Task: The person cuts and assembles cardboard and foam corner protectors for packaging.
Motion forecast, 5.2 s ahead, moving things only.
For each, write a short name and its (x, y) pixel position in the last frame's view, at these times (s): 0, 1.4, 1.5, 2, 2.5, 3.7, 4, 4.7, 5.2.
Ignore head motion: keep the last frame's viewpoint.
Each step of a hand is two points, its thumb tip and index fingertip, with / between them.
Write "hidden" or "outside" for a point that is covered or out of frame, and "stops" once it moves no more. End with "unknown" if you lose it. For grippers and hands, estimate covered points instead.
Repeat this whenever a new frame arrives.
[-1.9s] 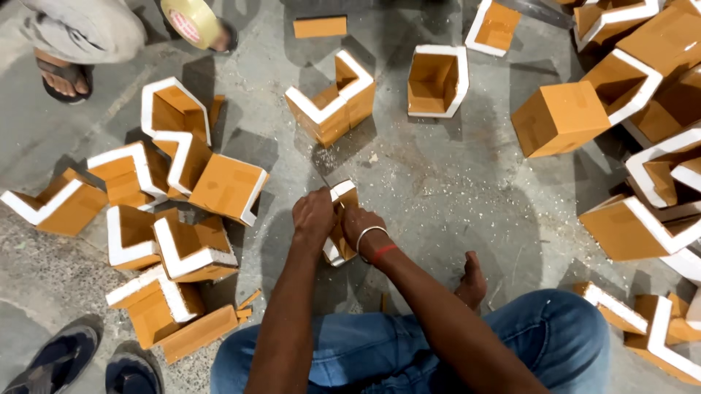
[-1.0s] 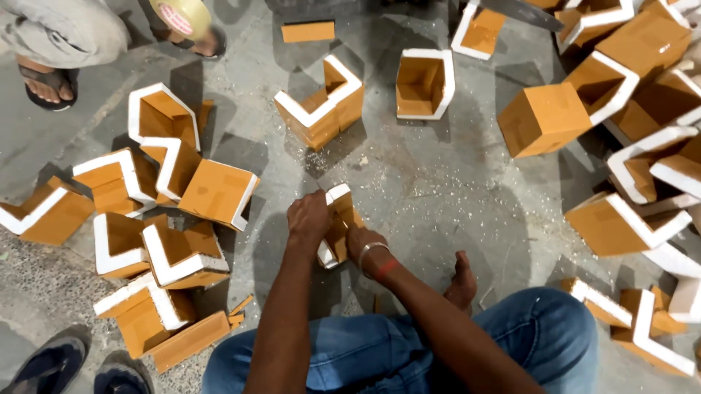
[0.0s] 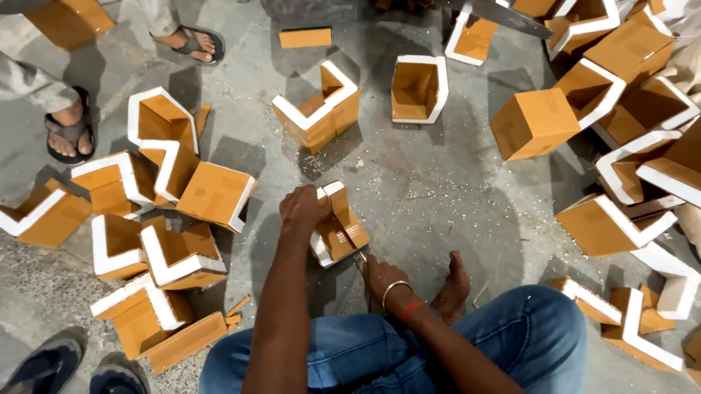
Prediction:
long thin knife: (353, 243) (363, 240) (363, 237) (354, 231) (342, 218) (358, 244) (347, 226) (353, 235) (352, 238)
cardboard and foam corner protector: (337, 227) (325, 211) (326, 212) (324, 213) (323, 213) (325, 208) (324, 210) (336, 232) (333, 232)
left hand: (325, 211)/(314, 198) (333, 237)/(330, 229) (335, 237)/(330, 228) (341, 231)/(331, 223) (341, 231)/(332, 223) (342, 229)/(332, 218) (338, 230)/(330, 219) (365, 205)/(335, 187) (361, 199)/(333, 192)
right hand: (365, 268)/(372, 264) (379, 265)/(386, 262) (378, 264)/(385, 261) (372, 265)/(381, 262) (356, 246)/(363, 245) (367, 261)/(374, 261) (353, 240)/(358, 241) (360, 253)/(366, 250) (363, 255)/(368, 254)

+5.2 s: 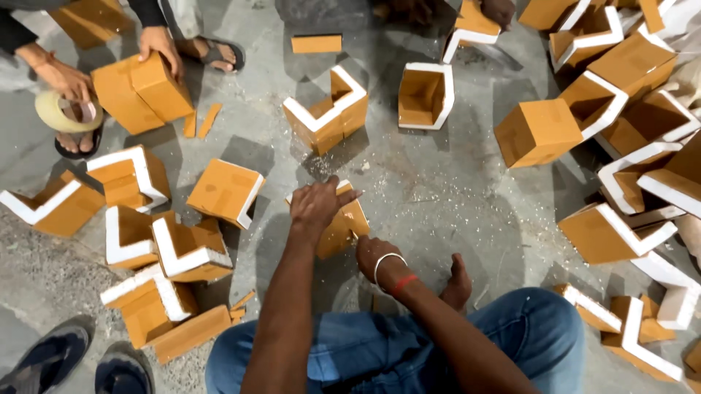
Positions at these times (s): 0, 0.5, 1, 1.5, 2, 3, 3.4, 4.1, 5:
long thin knife: (353, 232) (363, 245) (376, 241) (409, 220) (616, 207) (391, 238) (354, 211) (344, 216) (343, 217)
cardboard and foam corner protector: (334, 222) (338, 218) (505, 225) (227, 213) (210, 217) (178, 222) stops
cardboard and foam corner protector: (611, 233) (611, 233) (611, 233) (611, 233) (621, 226) (316, 235) (342, 238) stops
L-shaped white foam offcut: hidden hidden (600, 225) outside outside hidden hidden hidden hidden
left hand: (362, 192)/(336, 186) (356, 185)/(336, 179) (540, 234)/(541, 188) (266, 174)/(249, 172) (273, 214)/(264, 209) (297, 230)/(279, 215) (324, 229)/(315, 211) (324, 225)/(315, 215) (335, 223)/(321, 202)
right hand: (363, 249)/(368, 249) (375, 265)/(379, 263) (388, 279)/(389, 273) (427, 254)/(430, 249) (603, 224)/(634, 200) (381, 252)/(388, 237) (373, 254)/(380, 248) (359, 255)/(366, 250) (358, 256)/(366, 254)

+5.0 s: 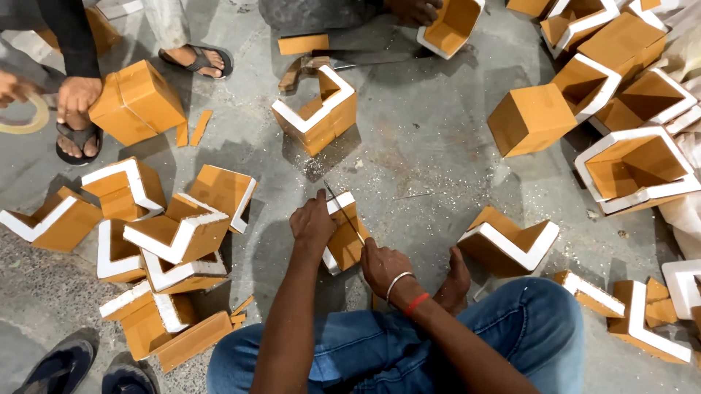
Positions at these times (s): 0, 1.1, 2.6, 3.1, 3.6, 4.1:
long thin knife: (345, 214) (343, 214) (341, 211) (342, 209) (348, 221) (365, 247)
right hand: (363, 252)/(371, 250) (358, 246)/(365, 246) (359, 241)/(363, 237) (362, 240)/(366, 241) (363, 245)/(367, 244) (382, 273)/(387, 270)

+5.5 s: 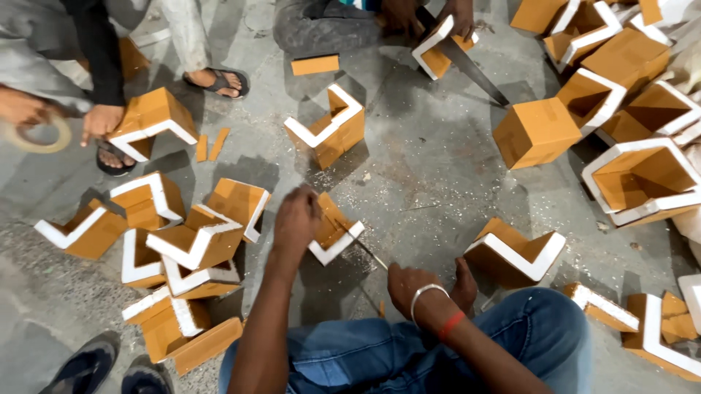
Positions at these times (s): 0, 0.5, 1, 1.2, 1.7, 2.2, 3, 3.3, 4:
long thin knife: (365, 247) (354, 234) (348, 229) (336, 217) (344, 228) (348, 233) (371, 270) (375, 262) (365, 264)
cardboard and foam corner protector: (332, 230) (328, 222) (325, 221) (324, 220) (324, 218) (324, 214) (335, 227) (341, 240) (352, 240)
left hand: (316, 204)/(313, 199) (337, 241)/(332, 224) (340, 237)/(331, 228) (336, 238)/(332, 227) (338, 235)/(333, 228) (339, 235)/(332, 224) (339, 237)/(330, 221) (342, 239)/(337, 216) (361, 208)/(338, 203)
right hand: (393, 282)/(399, 279) (379, 273)/(386, 268) (371, 267)/(378, 267) (359, 249)/(363, 249) (359, 252)/(364, 251) (363, 256)/(365, 253) (386, 293)/(388, 283) (403, 299)/(409, 294) (374, 278)/(376, 280)

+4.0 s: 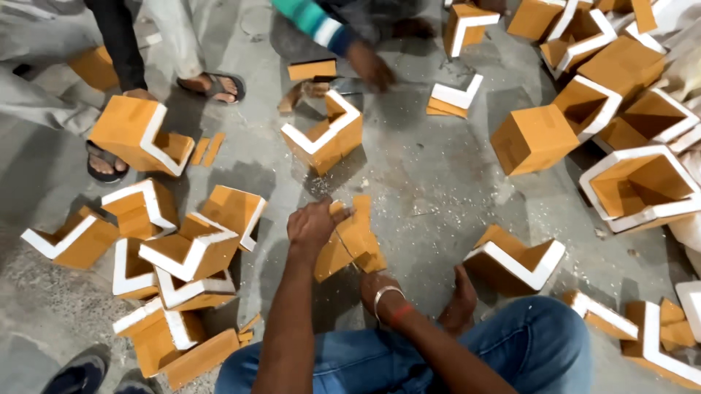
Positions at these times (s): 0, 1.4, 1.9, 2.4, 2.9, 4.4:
long thin knife: (356, 264) (446, 209) (461, 207) (477, 205) (585, 161) (344, 239)
cardboard and foam corner protector: (342, 241) (146, 223) (144, 197) stops
cardboard and foam corner protector: (514, 260) (485, 241) (445, 226) (442, 222) (514, 180) (339, 250)
cardboard strip offcut: (366, 232) (580, 233) stops
left hand: (351, 207)/(328, 201) (257, 220)/(243, 212) (251, 224)/(239, 224) (241, 219)/(233, 219) (205, 225)/(197, 229) (321, 241)/(313, 224)
right hand: (365, 277)/(367, 279) (468, 244)/(477, 226) (475, 220)/(471, 218) (473, 218)/(472, 208) (536, 181)/(552, 182) (362, 278)/(370, 273)

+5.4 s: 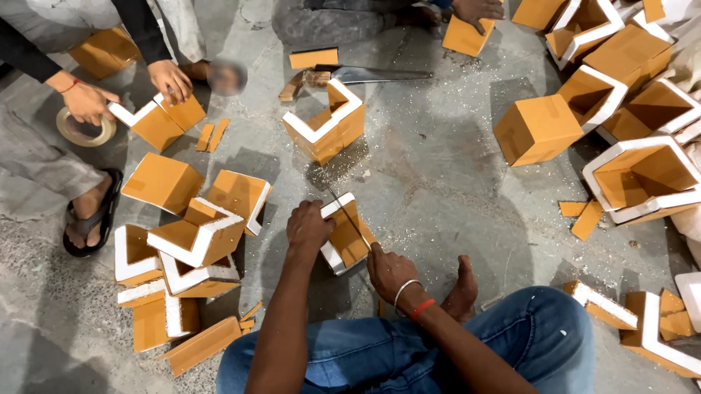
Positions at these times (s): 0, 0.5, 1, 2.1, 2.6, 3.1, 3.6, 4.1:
long thin knife: (350, 219) (350, 221) (330, 198) (342, 214) (342, 216) (370, 262) (383, 260) (378, 250)
cardboard and foam corner protector: (346, 232) (347, 233) (339, 232) (343, 230) (343, 229) (344, 228) (339, 225) (340, 218)
left hand: (332, 222)/(320, 204) (328, 220)/(324, 213) (330, 219)/(324, 212) (330, 217)/(327, 211) (329, 213)/(327, 207) (331, 216)/(318, 201) (328, 217)/(316, 208) (363, 256)/(352, 225)
right hand: (370, 257)/(377, 254) (367, 256)/(375, 254) (346, 223)/(352, 223) (352, 239)/(356, 235) (356, 241)/(361, 241) (380, 284)/(387, 280) (407, 299)/(413, 292) (404, 288)/(414, 288)

